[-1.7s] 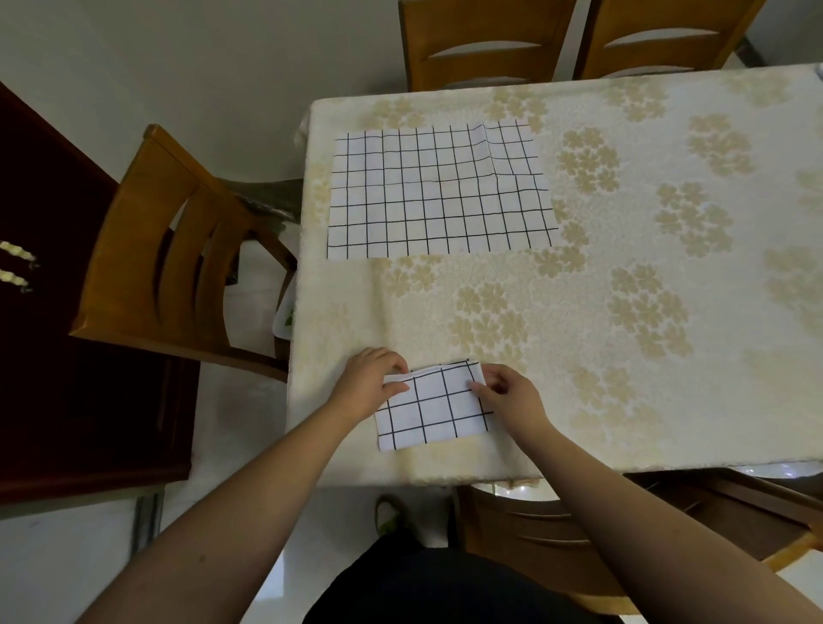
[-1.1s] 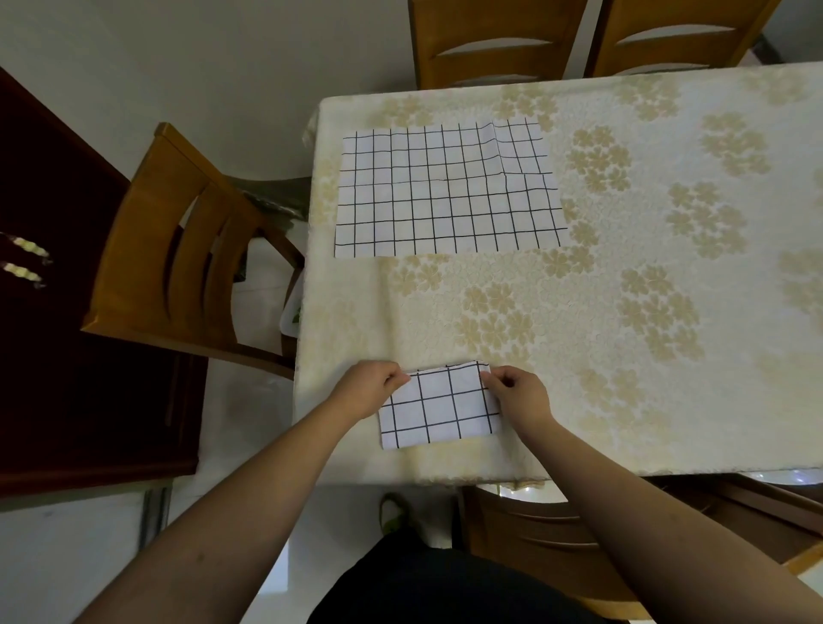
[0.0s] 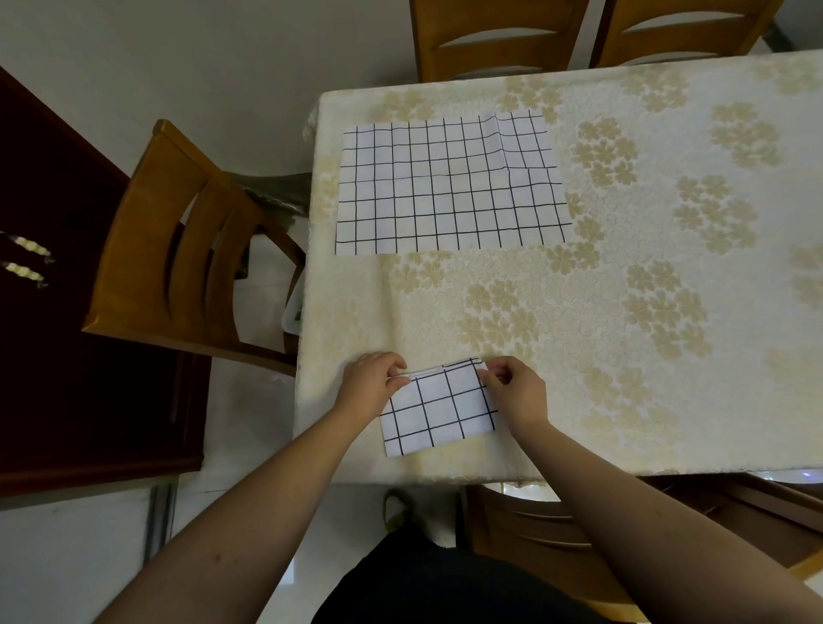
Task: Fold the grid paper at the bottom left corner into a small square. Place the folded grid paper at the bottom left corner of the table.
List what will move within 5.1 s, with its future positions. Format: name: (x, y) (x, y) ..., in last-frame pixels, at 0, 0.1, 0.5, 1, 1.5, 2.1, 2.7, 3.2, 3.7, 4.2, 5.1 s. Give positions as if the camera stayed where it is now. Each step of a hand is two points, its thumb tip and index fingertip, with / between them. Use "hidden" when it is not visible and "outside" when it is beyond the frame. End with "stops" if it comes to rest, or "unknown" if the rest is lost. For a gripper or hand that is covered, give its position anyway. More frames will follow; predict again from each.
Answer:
white grid-patterned sheet: (437, 407) (436, 409) (441, 407) (446, 407) (435, 408) (442, 394) (503, 403) (627, 484) outside outside outside
left hand: (407, 377)/(402, 367) (407, 376)/(401, 373) (418, 408)/(425, 386) (414, 421)/(403, 382) (395, 397)/(390, 383) (398, 379)/(402, 375) (462, 396)/(464, 380) (580, 430)/(578, 414) outside outside outside
right hand: (483, 369)/(485, 368) (482, 370)/(483, 371) (467, 406)/(462, 375) (479, 402)/(490, 364) (473, 391)/(493, 378) (482, 386)/(502, 404) (559, 405)/(551, 404) (733, 538)/(688, 530) outside outside outside

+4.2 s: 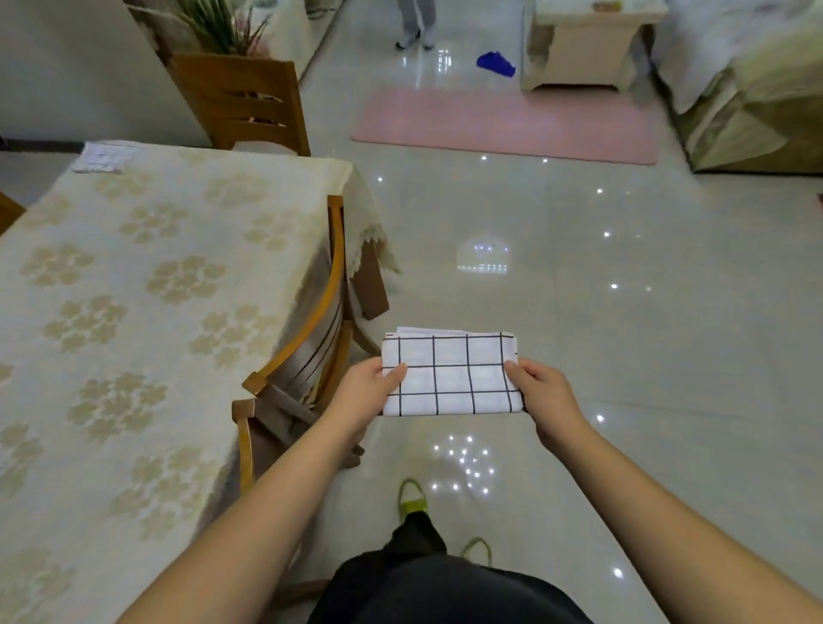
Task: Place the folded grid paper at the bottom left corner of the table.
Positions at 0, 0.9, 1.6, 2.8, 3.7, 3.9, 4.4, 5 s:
white grid-patterned sheet: (451, 373) (466, 238) (459, 159) (378, 45) (290, 15) (270, 13) (211, 16) (140, 34)
left hand: (403, 363)/(407, 362) (428, 237)/(430, 237) (428, 165)/(432, 162) (357, 54)/(359, 52) (271, 19)/(272, 20) (252, 16)/(253, 18) (194, 13)/(194, 21) (127, 38)/(129, 42)
right hand: (507, 366)/(495, 374) (506, 228)/(499, 229) (490, 147)/(486, 147) (397, 31)/(396, 30) (309, 4)/(306, 7) (284, 4)/(282, 6) (219, 7)/(220, 14) (145, 26)/(143, 25)

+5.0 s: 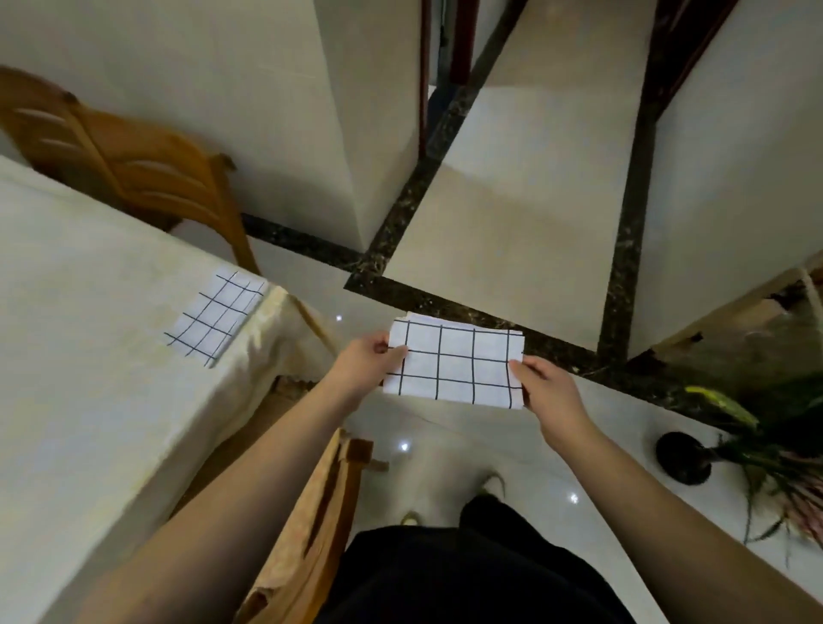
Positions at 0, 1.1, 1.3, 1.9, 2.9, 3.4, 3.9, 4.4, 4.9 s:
white grid-patterned sheet: (454, 362) (291, 290) (268, 297) (215, 302) (207, 297) (219, 314) stops
left hand: (405, 346)/(408, 346) (253, 319)/(260, 326) (228, 330)/(236, 333) (170, 335)/(175, 343) (178, 330)/(163, 324) (220, 322)/(190, 322) (205, 327)/(164, 333) (191, 322)/(168, 326) (201, 371)/(183, 388)
right hand: (510, 364)/(505, 361) (317, 258)/(317, 263) (293, 263)/(294, 269) (239, 275)/(244, 276) (208, 266)/(206, 261) (226, 311)/(215, 298) (226, 295)/(211, 283) (219, 280)/(199, 278) (200, 339)/(176, 344)

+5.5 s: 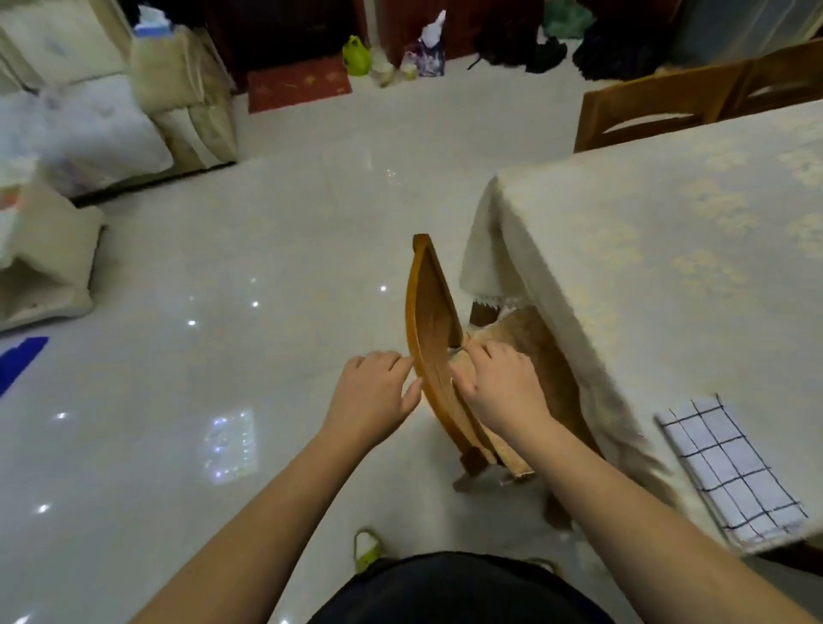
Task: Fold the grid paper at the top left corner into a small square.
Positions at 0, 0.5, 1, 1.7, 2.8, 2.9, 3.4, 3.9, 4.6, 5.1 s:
left hand: (422, 376)/(413, 356) (222, 360)/(215, 334) (231, 243)/(233, 241) (270, 118)/(277, 122) (489, 30)/(498, 27) (502, 28)/(511, 26) (574, 1)/(585, 2) outside outside outside
right hand: (449, 360)/(462, 342) (262, 349)/(283, 325) (281, 244)/(298, 235) (305, 117)/(323, 117) (511, 23)/(530, 27) (524, 19)/(543, 23) (591, 3)/(610, 10) outside/(717, 1) outside outside

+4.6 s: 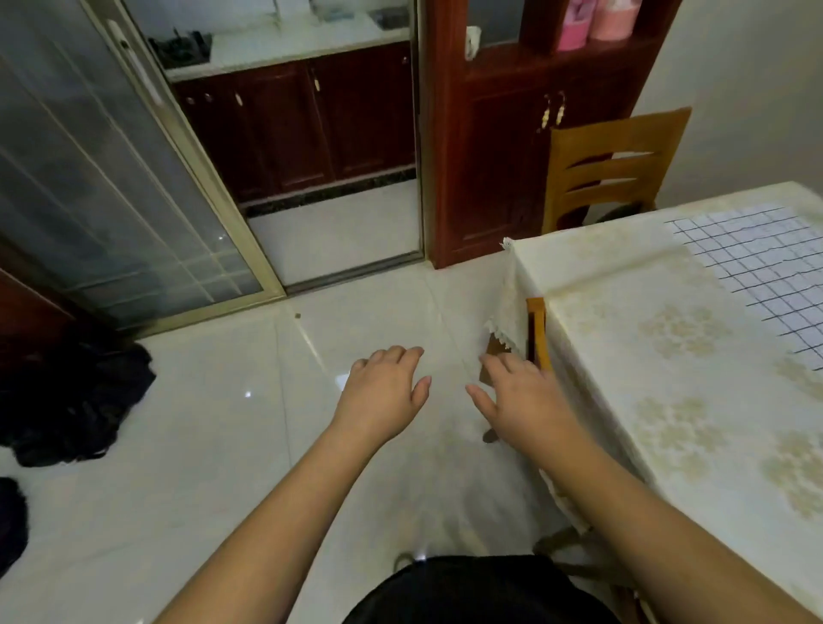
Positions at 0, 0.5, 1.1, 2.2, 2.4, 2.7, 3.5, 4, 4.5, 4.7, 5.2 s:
white grid-patterned sheet: (772, 270) (772, 270) (772, 270) (772, 270) (772, 270) (790, 272) (711, 278) (649, 270) (640, 287) (634, 293) (634, 298)
left hand: (427, 371)/(419, 342) (467, 250)/(467, 235) (514, 170)/(524, 163) (658, 198)/(673, 200) (665, 220)/(679, 224) (668, 243)/(687, 246) (596, 251)/(618, 256) (540, 238)/(549, 252) (600, 236)/(614, 243) (602, 241)/(622, 238) (610, 240)/(613, 239)
right hand: (468, 382)/(482, 354) (490, 250)/(506, 238) (532, 175)/(549, 174) (667, 220)/(693, 227) (682, 234)/(707, 242) (680, 242)/(705, 252) (661, 249)/(683, 259) (609, 251)/(630, 259) (661, 282)/(685, 285) (678, 299)/(698, 298) (681, 315)/(691, 311)

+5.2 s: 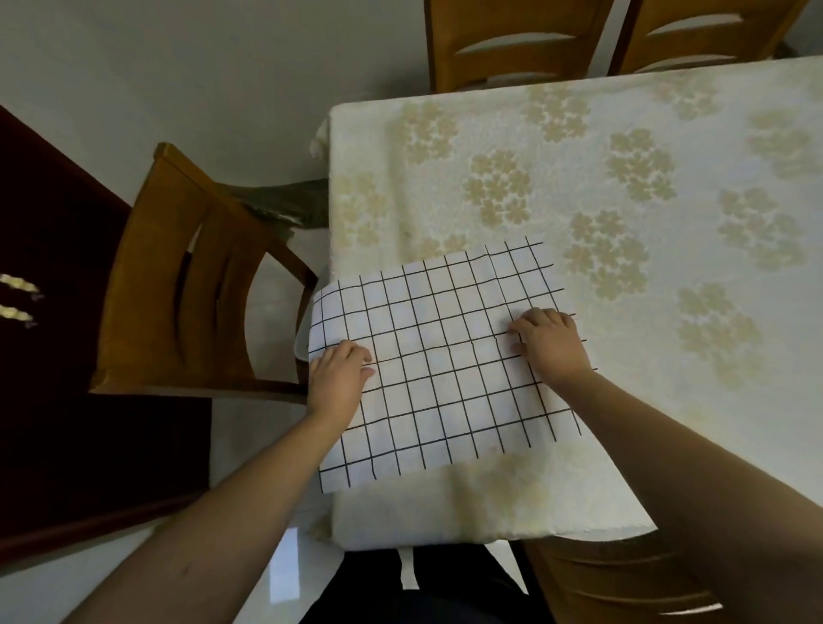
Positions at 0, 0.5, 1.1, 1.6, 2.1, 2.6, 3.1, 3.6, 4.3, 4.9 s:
white grid-patterned sheet: (444, 358) (445, 344) (458, 305) (464, 265) (449, 358) (451, 365) (453, 363) (463, 370) (517, 367) (534, 371)
left hand: (370, 371)/(368, 363) (364, 353)/(364, 355) (348, 265)/(355, 258) (332, 263)/(345, 252) (330, 390)/(356, 378) (348, 388)/(350, 365) (327, 361)/(320, 345) (377, 330)/(374, 324) (532, 367)/(530, 360) (549, 404)/(547, 383)
right hand: (521, 351)/(516, 335) (524, 335)/(525, 331) (575, 288)/(573, 287) (623, 297)/(610, 285) (581, 436)/(570, 417) (556, 438)/(549, 409) (523, 430)/(517, 400) (489, 433)/(486, 395) (584, 377)/(548, 377) (590, 370)/(593, 374)

